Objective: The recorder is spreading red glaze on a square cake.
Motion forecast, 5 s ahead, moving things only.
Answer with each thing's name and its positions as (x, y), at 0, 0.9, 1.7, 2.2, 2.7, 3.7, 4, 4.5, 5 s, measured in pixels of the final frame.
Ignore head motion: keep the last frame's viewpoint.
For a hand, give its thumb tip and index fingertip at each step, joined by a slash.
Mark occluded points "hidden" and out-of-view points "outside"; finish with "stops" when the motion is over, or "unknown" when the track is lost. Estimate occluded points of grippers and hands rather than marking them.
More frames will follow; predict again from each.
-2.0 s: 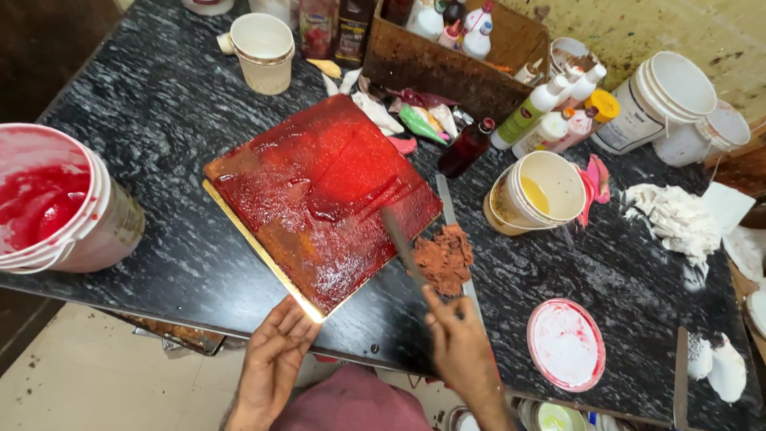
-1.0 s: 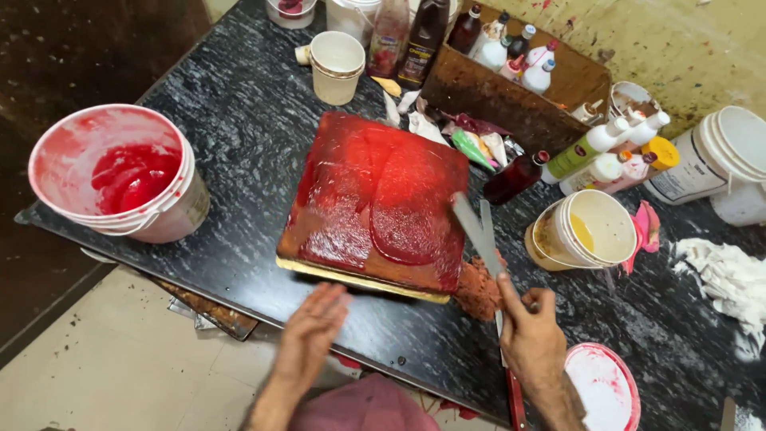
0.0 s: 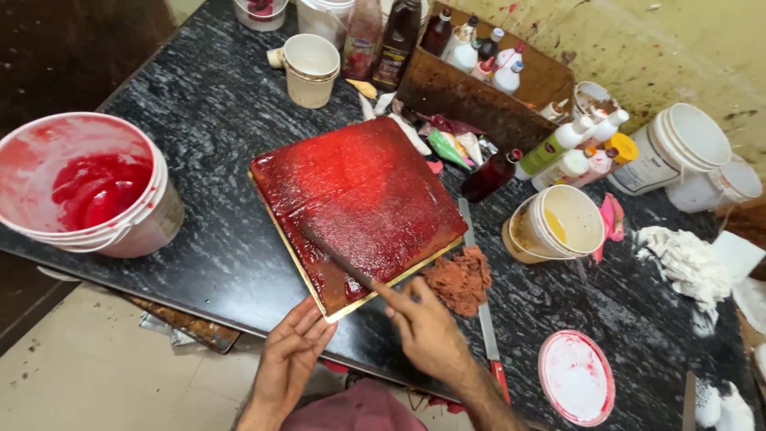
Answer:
square red-glazed cake on gold board: (357, 210) (350, 210) (347, 210) (351, 214) (339, 206) (353, 211) stops
palette knife with wooden handle: (377, 287) (467, 299) (449, 279) (447, 250) (446, 299) (455, 279) (466, 272) (454, 293) (400, 299)
left hand: (309, 340)/(316, 298) (313, 344)/(320, 304) (317, 345)/(323, 306) (325, 350)/(329, 307) (345, 340)/(345, 304) (294, 344)/(305, 299) (295, 346)/(305, 303) (294, 346)/(304, 301) (310, 354)/(319, 310)
right hand: (396, 312)/(380, 283) (472, 338)/(469, 299) (460, 310)/(454, 281) (459, 275)/(454, 252) (447, 330)/(423, 296) (464, 311)/(461, 283) (471, 303)/(468, 276) (465, 326)/(462, 296) (422, 330)/(412, 298)

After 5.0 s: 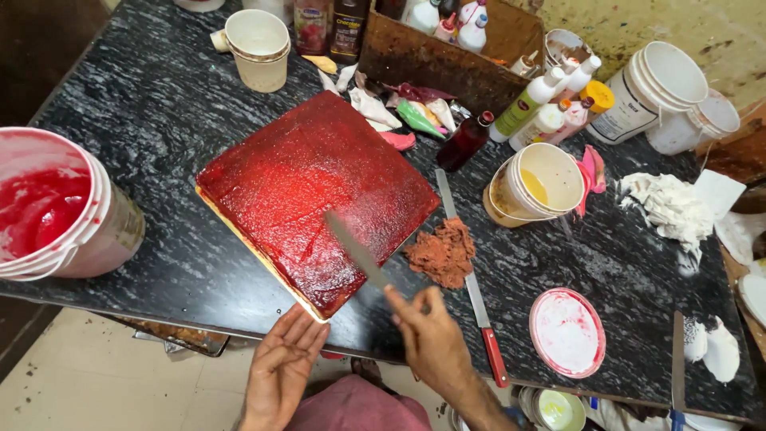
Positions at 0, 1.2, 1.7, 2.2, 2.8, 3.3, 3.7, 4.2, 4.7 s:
square red-glazed cake on gold board: (315, 200) (351, 191) (351, 191) (351, 191) (351, 191) (351, 191) (351, 191) (328, 198) (337, 198)
palette knife with wooden handle: (385, 285) (525, 323) (551, 328) (572, 332) (554, 320) (556, 244) (504, 261) (460, 208) (414, 204)
crumpled brown lump: (440, 253) (440, 253) (522, 218) (526, 258) stops
left hand: (299, 351)/(304, 306) (408, 374)/(405, 337) (523, 240)/(523, 232) (412, 371)/(388, 338) (393, 370)/(393, 337) (161, 281)/(71, 252) (136, 262)/(76, 228) (255, 246)/(285, 225) (258, 245)/(288, 226)
right hand: (412, 314)/(398, 282) (533, 335)/(511, 334) unknown

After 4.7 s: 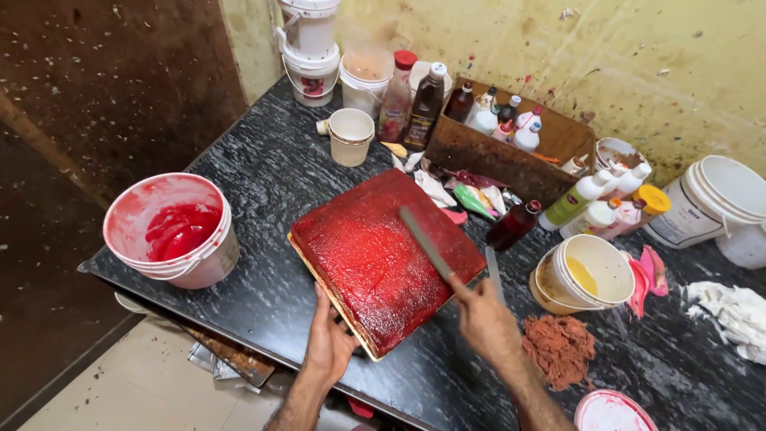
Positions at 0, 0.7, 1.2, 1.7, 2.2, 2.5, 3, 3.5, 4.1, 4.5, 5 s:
palette knife with wooden handle: (452, 278) (487, 280) (451, 289) (412, 315) (463, 318) (397, 352) (401, 381) (497, 259) (435, 231) (353, 273) (486, 271)
left hand: (316, 291)/(341, 282) (259, 292)/(309, 277) (282, 290)/(317, 281) (285, 287)/(318, 272) (296, 291)/(322, 277) (296, 290)/(321, 277) (294, 295)/(319, 280) (294, 284)/(320, 273) (289, 276)/(317, 267) (285, 280)/(316, 273) (294, 279)/(328, 270)
right hand: (459, 304)/(452, 277) (500, 318)/(495, 288) (458, 315)/(455, 291) (428, 352)/(419, 324) (477, 359)/(469, 327) (414, 391)/(400, 354) (424, 426)/(404, 381) (499, 290)/(501, 270) (444, 250)/(440, 234) (370, 303)/(359, 277) (494, 294)/(490, 278)

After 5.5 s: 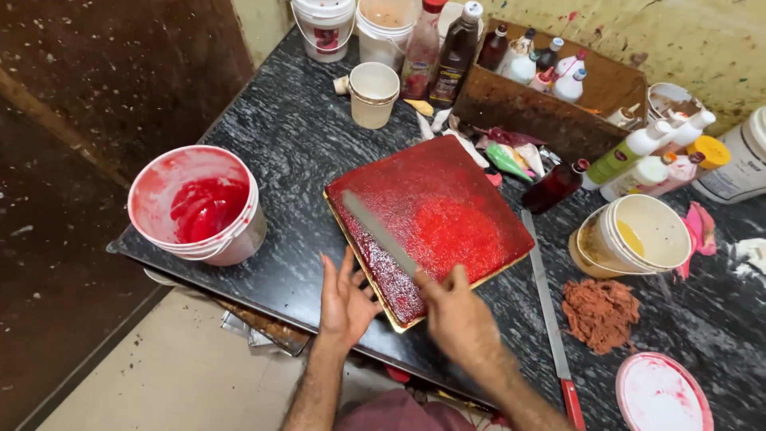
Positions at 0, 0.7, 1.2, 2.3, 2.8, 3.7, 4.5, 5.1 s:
palette knife with wooden handle: (410, 268) (510, 274) (543, 284) (530, 299) (510, 324) (501, 302) (429, 224) (284, 273)
left hand: (320, 260)/(354, 245) (325, 255)/(358, 242) (332, 262)/(359, 248) (330, 293)/(376, 283) (342, 292)/(385, 283) (345, 307)/(387, 294) (230, 273)/(248, 266) (179, 234)/(151, 225)
right hand: (427, 294)/(419, 277) (523, 307)/(516, 285) (553, 321)/(552, 298) (532, 306)/(529, 283) (516, 337)/(508, 310) (501, 320)/(494, 293) (450, 264)/(432, 228) (322, 310)/(293, 274)

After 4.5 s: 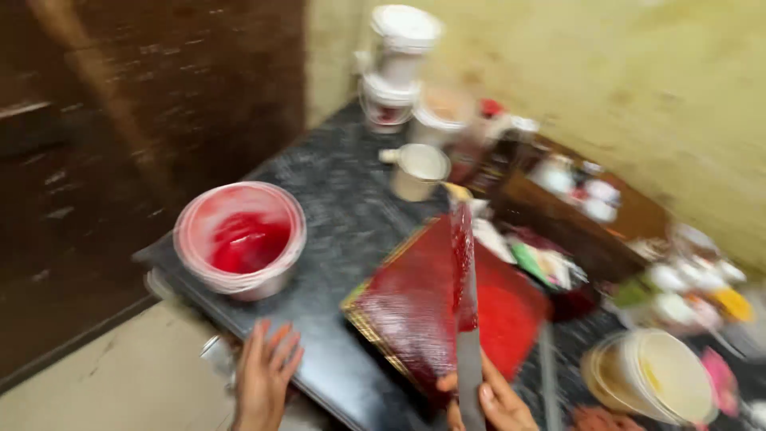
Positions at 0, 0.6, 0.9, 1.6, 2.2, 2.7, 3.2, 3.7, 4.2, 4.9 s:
square red-glazed cake on gold board: (445, 311) (445, 311) (445, 311) (445, 311) (445, 311) (445, 311) (450, 337) (447, 357) (448, 342) (468, 344)
palette knife with wooden handle: (468, 335) (304, 342) (305, 354) (306, 382) outside outside outside outside outside outside
left hand: (254, 331)/(269, 323) (219, 281)/(194, 264) (216, 276)/(203, 254) (232, 315)/(210, 260) (327, 330)/(291, 273) (334, 368)/(334, 349) (365, 396)/(419, 405) (324, 387)/(385, 394) (360, 405)/(405, 410) outside/(430, 427)
right hand: (485, 386)/(469, 339) (334, 394)/(313, 346) unknown

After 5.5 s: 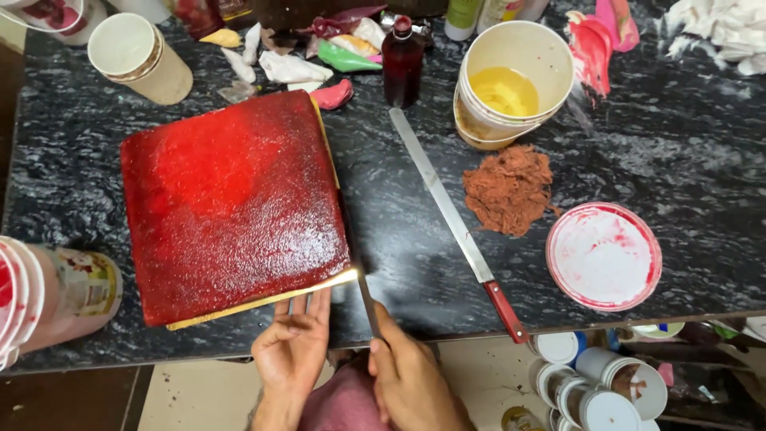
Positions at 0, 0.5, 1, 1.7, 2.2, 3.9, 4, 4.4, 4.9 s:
square red-glazed cake on gold board: (233, 206) (244, 209) (237, 204) (210, 222) (210, 222) (210, 222) (210, 222) (213, 218) (226, 212)
palette knife with wooden handle: (371, 314) (349, 202) (388, 228) (209, 283) (92, 303) hidden (478, 234) (395, 221) (375, 262)
left hand: (293, 332)/(291, 278) (290, 344)/(288, 290) (274, 337)/(270, 287) (145, 360)/(129, 342) (47, 354)/outside (89, 312)/outside (103, 330)/outside (233, 324)/(212, 285) (264, 319)/(250, 275)
right hand: (375, 345)/(367, 298) (340, 202)/(331, 169) (418, 260)/(397, 227) (236, 308)/(219, 284) (148, 335)/(104, 305) unknown

